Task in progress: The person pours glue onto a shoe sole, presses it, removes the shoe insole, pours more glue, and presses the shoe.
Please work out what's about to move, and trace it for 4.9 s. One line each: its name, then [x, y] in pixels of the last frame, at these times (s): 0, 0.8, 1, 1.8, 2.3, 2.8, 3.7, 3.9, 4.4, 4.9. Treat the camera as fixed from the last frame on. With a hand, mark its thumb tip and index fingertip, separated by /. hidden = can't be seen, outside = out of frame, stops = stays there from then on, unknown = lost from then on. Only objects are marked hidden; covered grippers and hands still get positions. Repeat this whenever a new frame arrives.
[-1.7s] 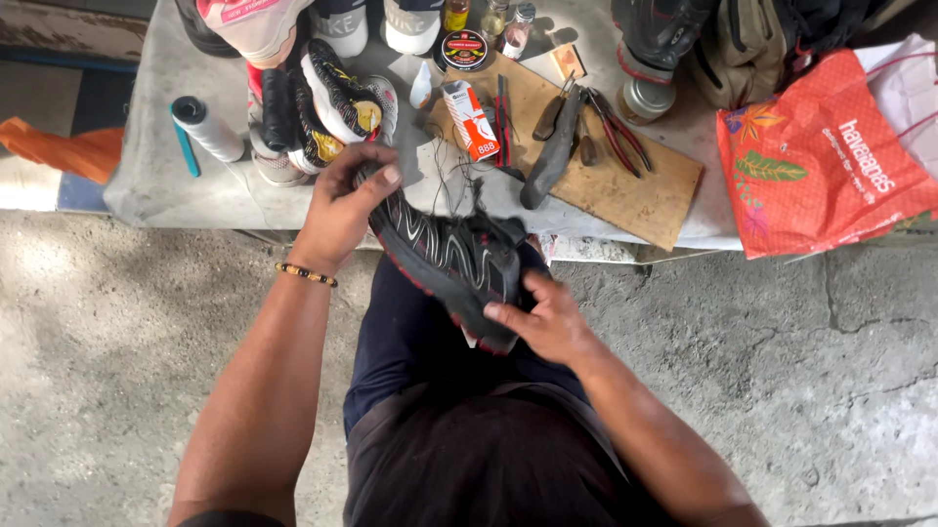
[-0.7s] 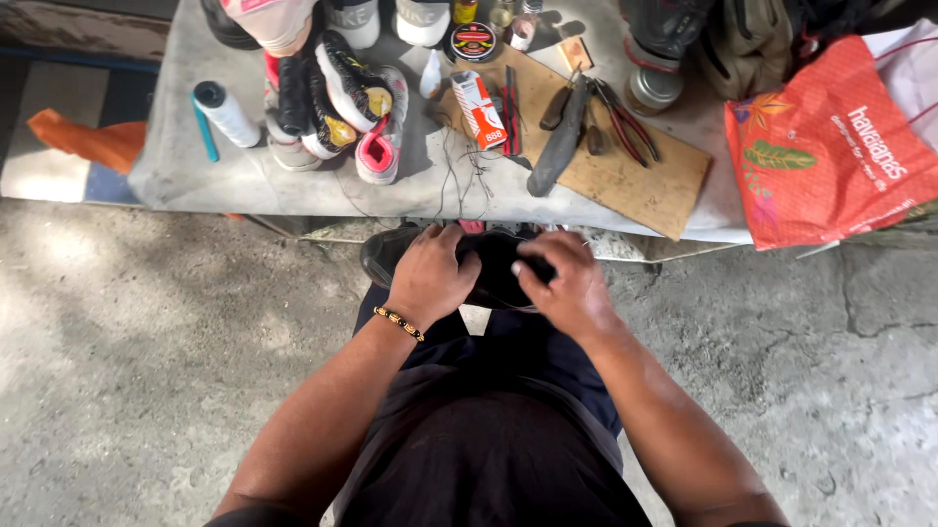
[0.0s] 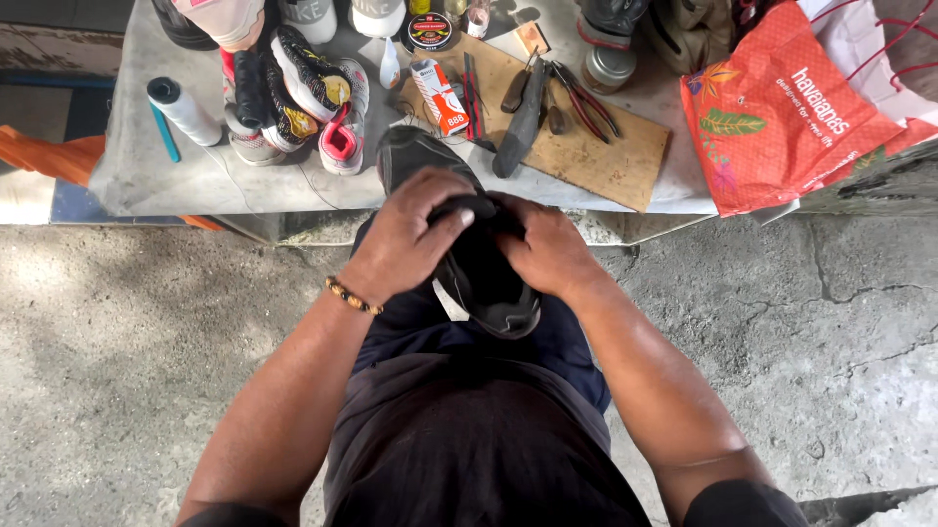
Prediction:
black trail shoe with red-trimmed sole: [466, 242] [467, 198] [464, 187] [483, 229] [498, 208] [474, 152] [521, 58] outside outside outside
black trail shoe with red-trimmed sole: [613, 19] [613, 19] [613, 19] [613, 19] [613, 19] [613, 19] [613, 19] [613, 19] [613, 19] outside
left hand: [467, 214]/[474, 196] [483, 236]/[468, 190] [485, 241]/[483, 203] [473, 205]/[442, 152] [443, 165]/[454, 152] [457, 136]/[431, 120] [465, 192]/[452, 175] [483, 217]/[478, 196] [606, 46]/outside [647, 13]/outside
right hand: [487, 232]/[488, 198] [512, 229]/[513, 190] [485, 250]/[502, 186] [528, 226]/[510, 225] [550, 204]/[536, 204] [533, 179]/[525, 163] [532, 133]/[546, 135] [569, 58]/[590, 59] outside outside

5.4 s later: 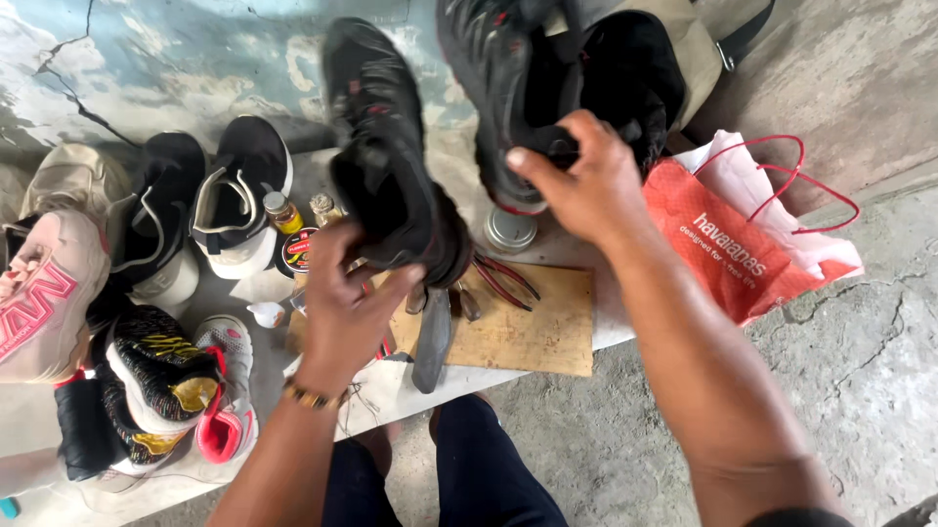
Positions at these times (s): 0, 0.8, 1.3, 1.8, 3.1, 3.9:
black trail shoe with red-trimmed sole: [513, 85] [446, 151] [444, 161] [479, 154] [469, 221] [469, 221]
black trail shoe with red-trimmed sole: [384, 154] [357, 227] [343, 260] [336, 260] [405, 496] [414, 490]
left hand: [417, 272]/[371, 234] [370, 364]/[331, 324] [353, 401]/[310, 359] [345, 409]/[301, 361] outside [384, 524]/[370, 477]
right hand: [514, 156]/[551, 140] [443, 219]/[466, 179] [505, 233]/[525, 200] [480, 223]/[497, 189] [408, 504]/[430, 493] [425, 483]/[444, 468]

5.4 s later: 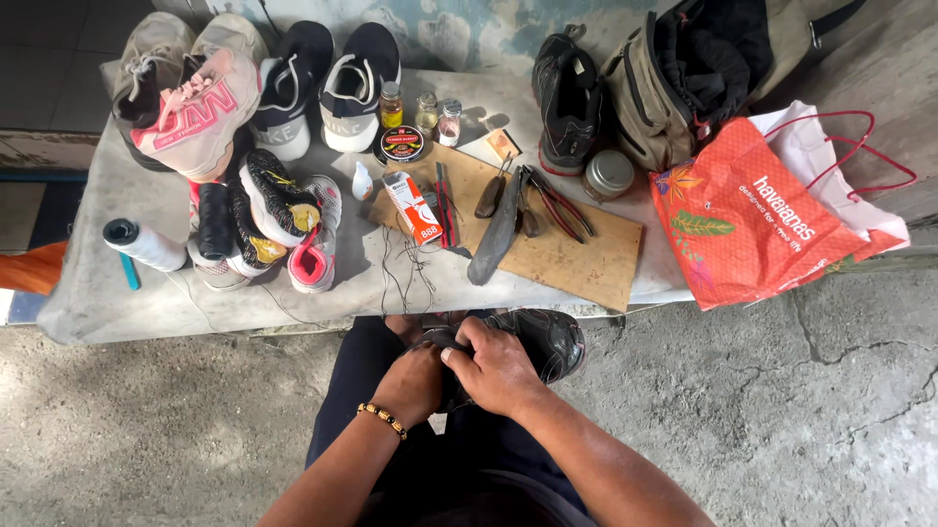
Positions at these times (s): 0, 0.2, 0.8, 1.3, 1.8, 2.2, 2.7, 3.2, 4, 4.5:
black trail shoe with red-trimmed sole: [513, 351] [512, 352] [508, 346] [490, 339] [531, 275] [530, 277] [510, 346] [510, 342] [502, 340] [498, 335]
left hand: [438, 370]/[443, 358] [437, 374]/[441, 363] [442, 371]/[446, 362] [425, 374]/[437, 350] [450, 356]/[465, 328] [450, 359]/[465, 333] [452, 356]/[454, 366] [454, 350]/[450, 365] [445, 361]/[450, 349] [441, 363]/[449, 357]
right hand: [448, 352]/[465, 352] [448, 353]/[459, 356] [456, 346]/[472, 340] [481, 334]/[494, 327] [518, 298]/[531, 297] [510, 306]/[524, 303] [460, 348]/[473, 346] [462, 336]/[475, 337] [456, 334]/[467, 329] [453, 328]/[462, 325]

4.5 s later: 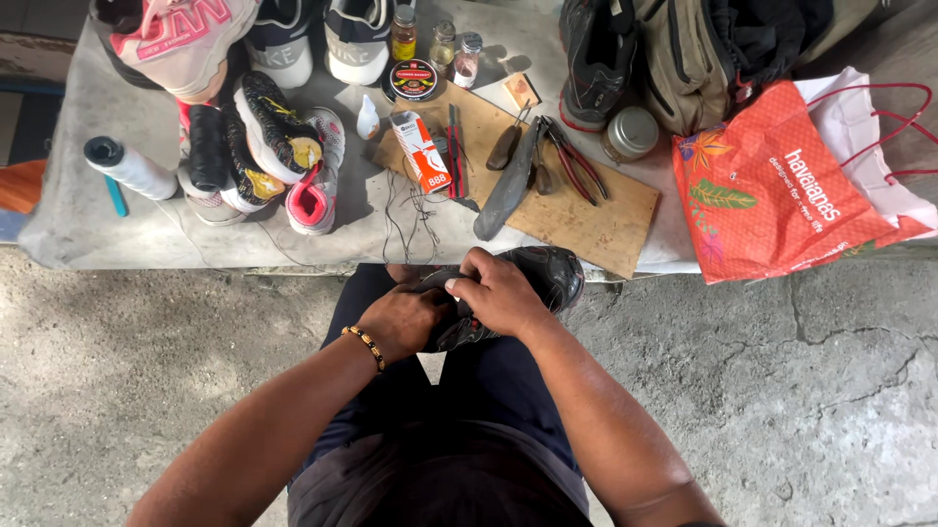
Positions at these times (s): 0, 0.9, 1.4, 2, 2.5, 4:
dark shoe insole: hidden [294, 329] [278, 273] [345, 231] [521, 61] [553, 92]
left hand: [438, 318]/[446, 313] [267, 371]/[257, 372] [255, 330]/[260, 315] [316, 299]/[332, 267] [492, 126]/[501, 111] [462, 351]/[450, 362]

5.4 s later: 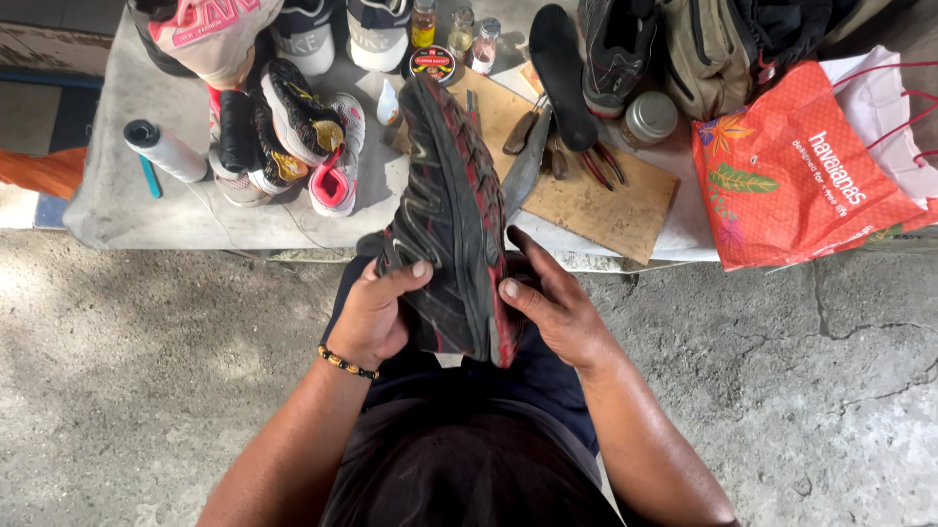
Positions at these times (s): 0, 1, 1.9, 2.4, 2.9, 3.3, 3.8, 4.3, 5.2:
black trail shoe with red-trimmed sole: [451, 227] [455, 229] [439, 236] [439, 240] [440, 243] [464, 262] [456, 277] stops
left hand: [422, 268]/[427, 247] [432, 293]/[431, 272] [435, 293]/[421, 263] [440, 302]/[424, 275] [450, 309]/[430, 285] [472, 335]/[452, 315] [492, 355]/[469, 357] [481, 368]/[469, 338] [471, 386]/[466, 362]
right hand: [497, 281]/[506, 226] [545, 226]/[552, 180] [520, 287]/[553, 226] [503, 283]/[537, 220] [494, 284]/[526, 218] [509, 253]/[531, 205] [473, 228]/[481, 193] [477, 232]/[478, 197] [375, 124]/[387, 104]

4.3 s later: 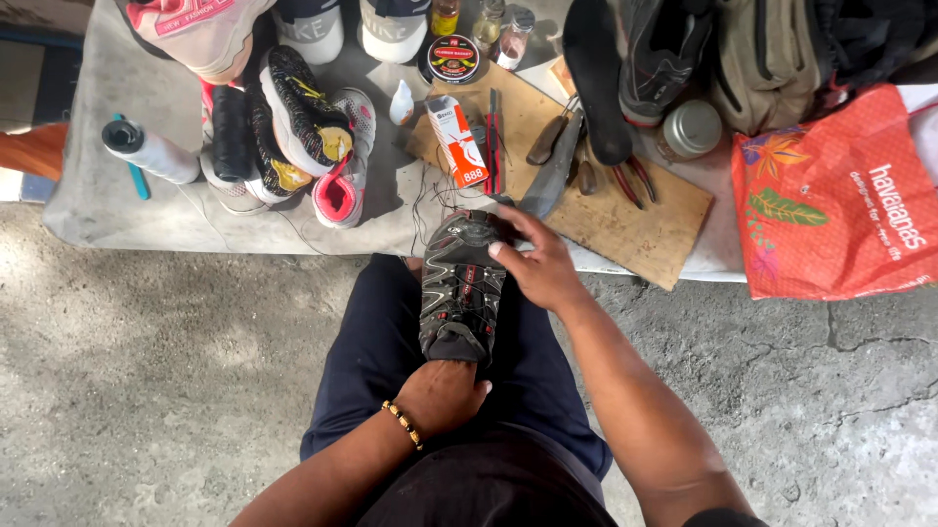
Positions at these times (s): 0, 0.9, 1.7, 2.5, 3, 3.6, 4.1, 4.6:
black trail shoe with red-trimmed sole: [465, 288] [464, 294] [465, 290] [465, 290] [465, 292] [481, 302] stops
small white glue bottle: [402, 102] [402, 102] [508, 211] [523, 242] [532, 242] stops
left hand: [488, 385]/[477, 352] [479, 413]/[474, 382] [450, 171]/[452, 158] [401, 224]/[395, 212] [477, 252]/[466, 200] [498, 255]/[478, 215] stops
right hand: [494, 249]/[497, 208] [387, 119]/[401, 96] [493, 223]/[500, 191] [509, 253]/[518, 222] [520, 254]/[523, 217] [543, 253]/[537, 221] [546, 254]/[539, 225] [539, 258]/[532, 227]

